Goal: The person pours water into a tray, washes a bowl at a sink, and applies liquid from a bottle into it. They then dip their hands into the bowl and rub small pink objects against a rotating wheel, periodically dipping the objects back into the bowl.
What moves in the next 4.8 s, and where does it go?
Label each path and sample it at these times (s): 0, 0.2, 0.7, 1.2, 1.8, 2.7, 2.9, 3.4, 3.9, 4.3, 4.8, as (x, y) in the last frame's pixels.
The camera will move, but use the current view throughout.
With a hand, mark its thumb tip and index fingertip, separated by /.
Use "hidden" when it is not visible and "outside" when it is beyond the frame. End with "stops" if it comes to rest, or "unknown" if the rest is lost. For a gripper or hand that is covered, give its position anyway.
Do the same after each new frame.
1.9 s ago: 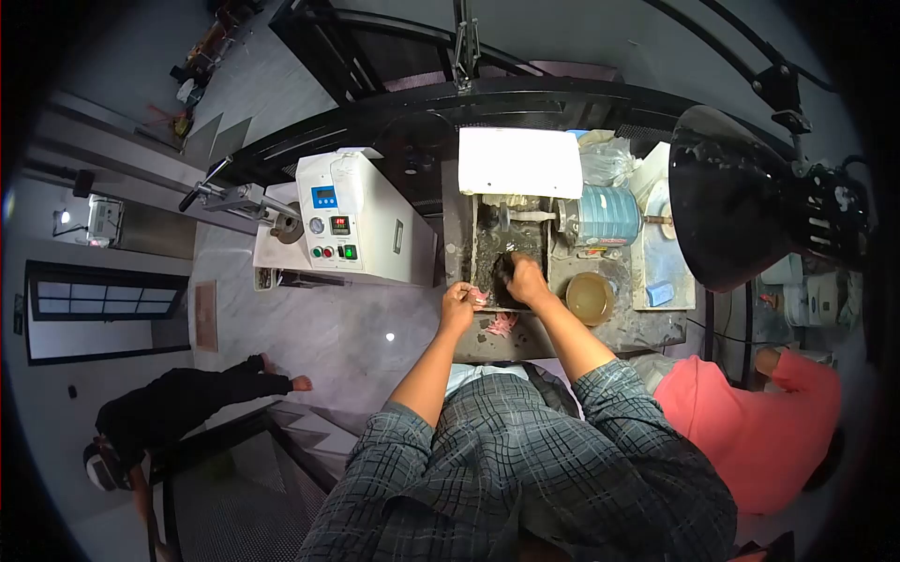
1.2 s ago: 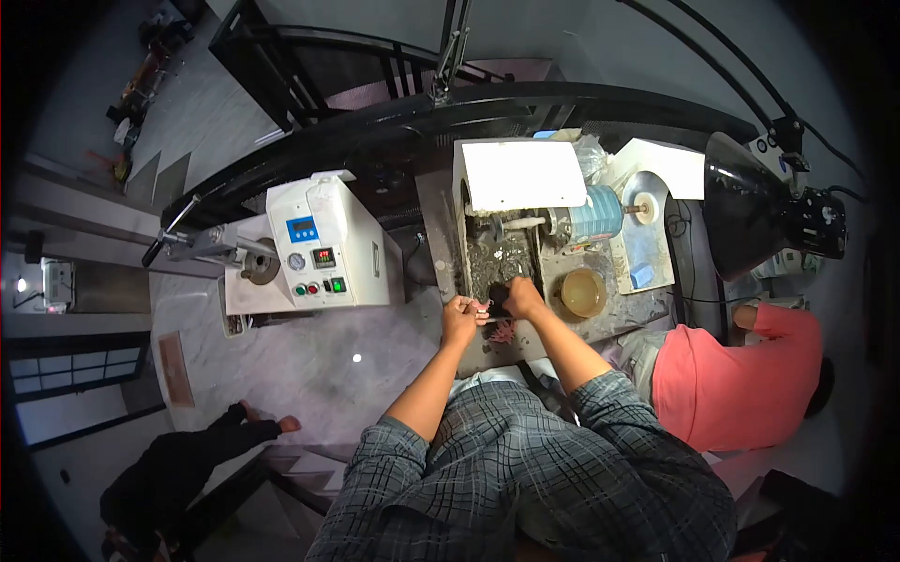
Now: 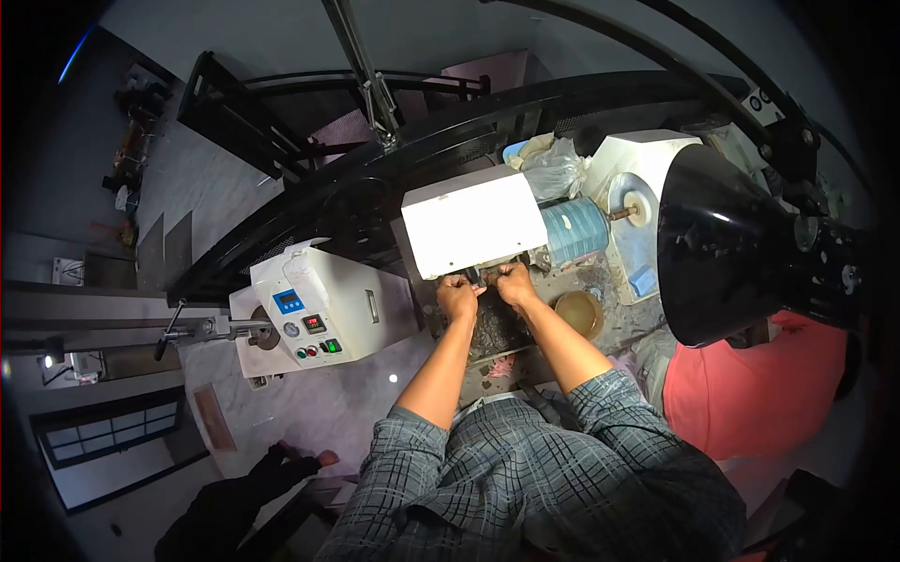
left hand: (464, 271)/(466, 274) (464, 272)/(466, 275) (469, 296)/(471, 295) (465, 276)/(466, 274) (468, 280)/(469, 282) (464, 277)/(464, 274) (463, 288)/(462, 288) (466, 300)/(467, 296) (464, 281)/(463, 275) stops
right hand: (486, 275)/(488, 274) (486, 274)/(490, 278) (492, 306)/(488, 282) (483, 273)/(485, 273) (486, 279)/(485, 275) (488, 274)/(486, 275) (497, 310)/(501, 294) (493, 315)/(493, 299) (485, 274)/(484, 274) stops

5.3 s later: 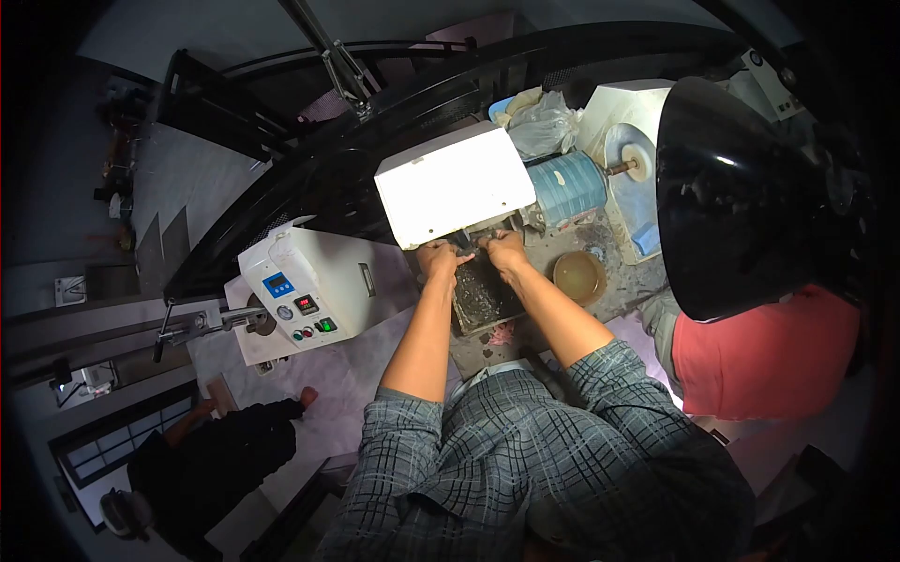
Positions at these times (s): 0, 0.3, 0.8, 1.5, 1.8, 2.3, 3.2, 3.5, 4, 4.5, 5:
small pink denture: (465, 257) (467, 257) (467, 256) (454, 270) (459, 273) (461, 258) (456, 273) (460, 269) (471, 253) (462, 267) (462, 269)
left hand: (451, 239)/(452, 239) (452, 242)/(453, 240) (453, 245)/(451, 239) (445, 267)/(446, 263) (449, 270)/(450, 266) (453, 254)/(454, 248) (451, 268)/(451, 264) (452, 268)/(455, 261) (455, 245)/(454, 238) (450, 262)/(453, 255) (451, 268)/(454, 260)
right hand: (479, 237)/(482, 237) (479, 241)/(479, 239) (477, 239)/(475, 238) (489, 298)/(486, 275) (490, 293)/(487, 275) (481, 244)/(479, 241) (495, 287)/(491, 277) (483, 281)/(478, 262) (481, 241)/(482, 242) (488, 271)/(490, 257) (486, 287)/(480, 269)

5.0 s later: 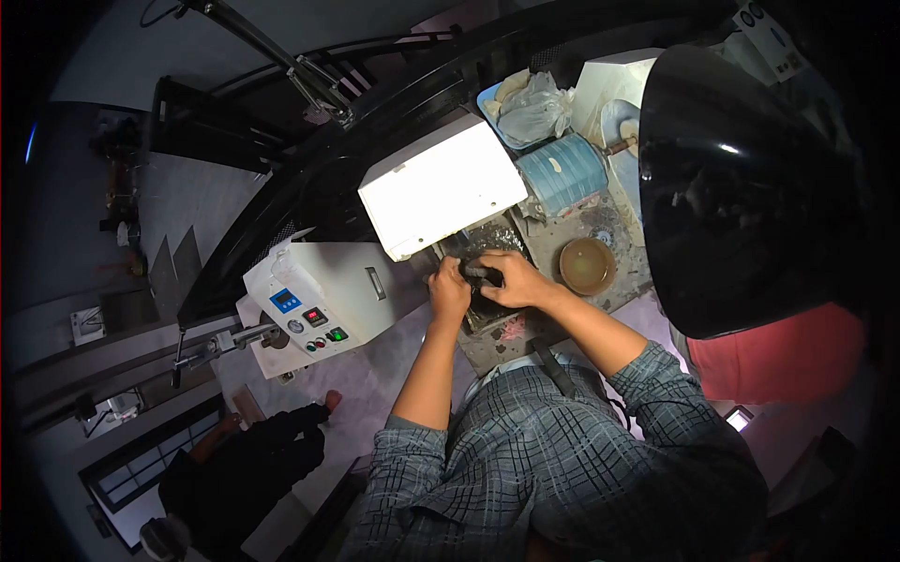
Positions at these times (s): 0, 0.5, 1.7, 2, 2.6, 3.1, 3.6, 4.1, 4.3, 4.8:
small pink denture: (464, 268) (469, 253) (459, 261) (468, 250) (463, 259) (462, 252) (460, 250) (457, 265) (460, 263) (463, 249)
left hand: (453, 268)/(456, 260) (453, 247)/(451, 238) (453, 260)/(454, 250) (449, 243)/(448, 234) (452, 260)/(453, 252) (456, 253)/(457, 245) (448, 250)/(447, 243) (451, 264)/(453, 256) (456, 261)/(459, 254) (449, 244)/(450, 240)
right hand: (489, 286)/(481, 267) (480, 238)/(482, 234) (489, 258)/(486, 241) (480, 238)/(478, 233) (507, 299)/(505, 285) (487, 248)/(484, 238) (483, 245)/(485, 234) (494, 289)/(485, 282) (487, 263)/(479, 247) (484, 241)/(480, 233)

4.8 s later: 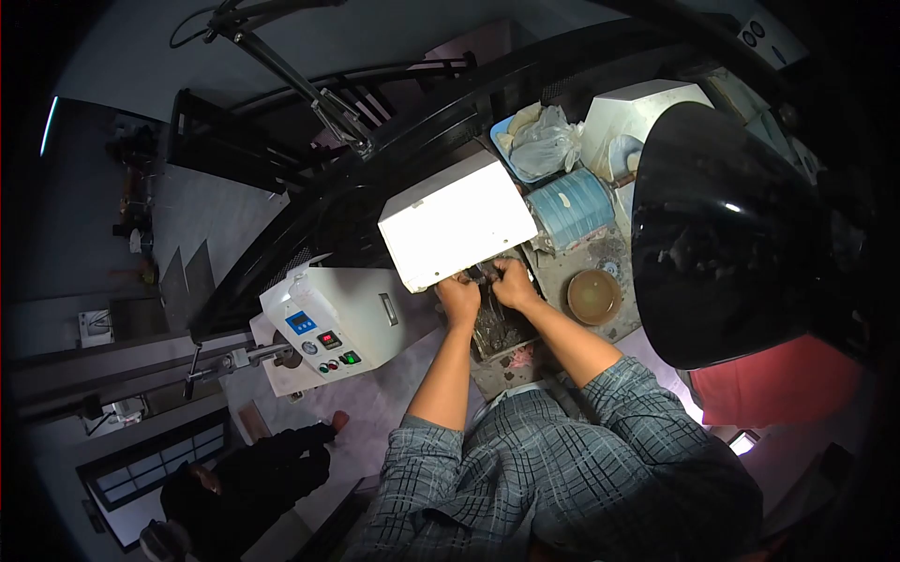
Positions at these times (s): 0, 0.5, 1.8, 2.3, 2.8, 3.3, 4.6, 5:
small pink denture: (475, 280) (464, 293) (464, 293) (472, 296) (478, 280) (477, 285) stops
left hand: (462, 275)/(463, 270) (460, 297)/(462, 286) (459, 296)/(460, 287) (464, 297)/(467, 289) (462, 278)/(462, 269) (464, 276)/(463, 266) (458, 273)/(454, 258) (467, 288)/(465, 279)
right hand: (496, 272)/(492, 264) (512, 326)/(513, 321) (498, 322)/(487, 302) (500, 300)/(490, 286) (495, 268)/(496, 266) (491, 265)/(490, 265) (491, 272)/(488, 274) (492, 283)/(485, 279)

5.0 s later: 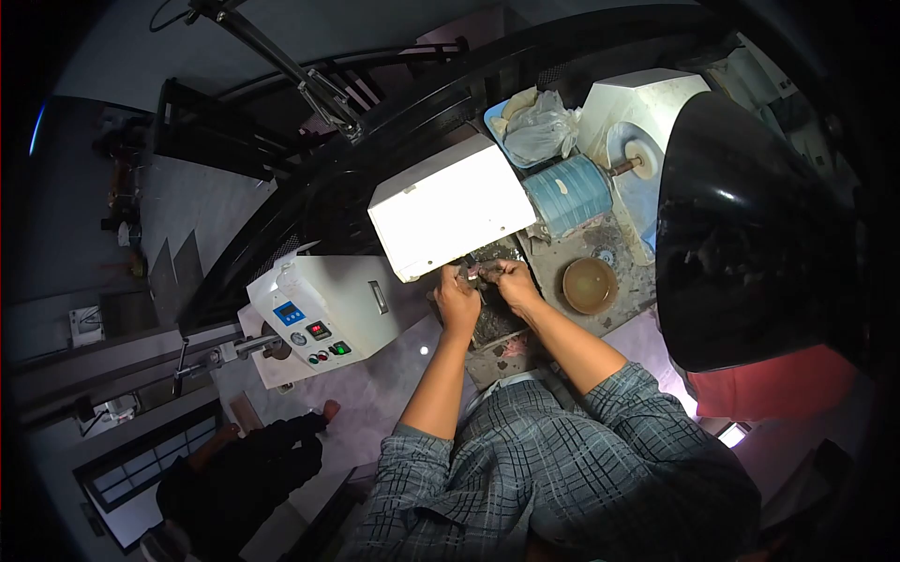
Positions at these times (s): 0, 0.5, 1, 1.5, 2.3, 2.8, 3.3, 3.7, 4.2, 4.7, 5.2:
small pink denture: (471, 277) (469, 269) (468, 269) (460, 291) (463, 282) (469, 269) (465, 280) (470, 270) (456, 283) (463, 290) (474, 286)
left hand: (460, 277)/(458, 266) (451, 262)/(449, 248) (452, 270)/(450, 255) (458, 290)/(455, 274) (461, 281)/(462, 268) (458, 261)/(461, 253) (459, 277)/(461, 266) (460, 266)/(458, 253) (453, 279)/(455, 268) (461, 288)/(462, 274) (467, 273)/(467, 267)
right hand: (485, 271)/(479, 266) (481, 263)/(478, 262) (481, 265)/(476, 265) (496, 298)/(497, 281) (491, 281)/(486, 263) (483, 256)/(484, 251) (496, 285)/(486, 267) (488, 260)/(486, 255) (489, 302)/(480, 277) (497, 286)/(489, 282) (487, 262)/(487, 255)

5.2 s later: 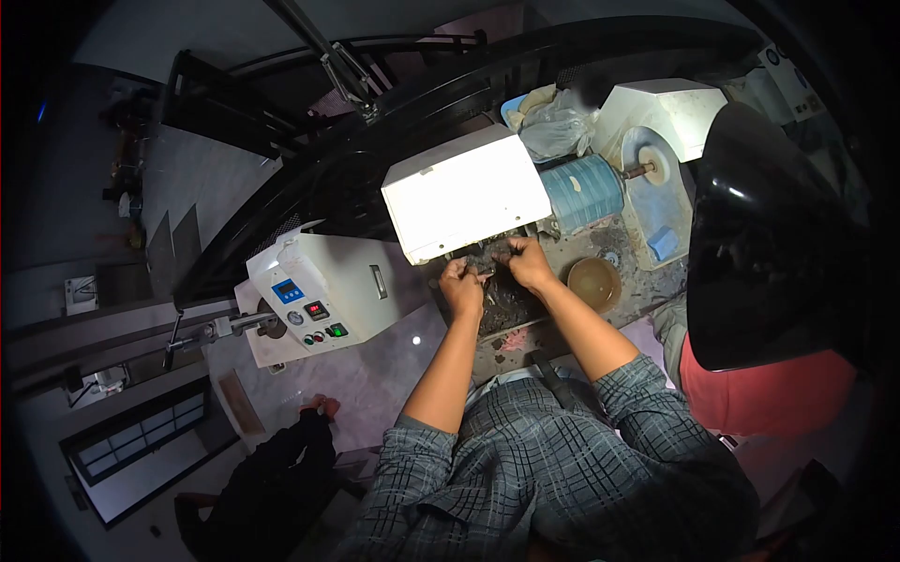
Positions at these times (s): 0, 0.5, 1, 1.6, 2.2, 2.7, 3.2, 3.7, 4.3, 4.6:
small pink denture: (480, 277) (477, 266) (478, 265) (475, 260) (474, 261) (475, 265) (458, 288) (459, 289) (476, 278) (479, 268)
left hand: (473, 263)/(473, 256) (465, 251)/(465, 248) (460, 252)/(462, 245) (463, 252)/(464, 246) (464, 249)/(465, 244) (465, 248)/(463, 240) (460, 279)/(462, 274) (463, 280)/(463, 274) (478, 272)/(477, 263) (470, 256)/(469, 250)
right hand: (495, 253)/(495, 246) (488, 247)/(488, 243) (489, 246)/(489, 241) (488, 249)/(488, 243) (487, 248)/(487, 241) (487, 246)/(487, 242) (505, 302)/(504, 265) (517, 285)/(519, 280) (503, 254)/(509, 239) (494, 251)/(496, 246)

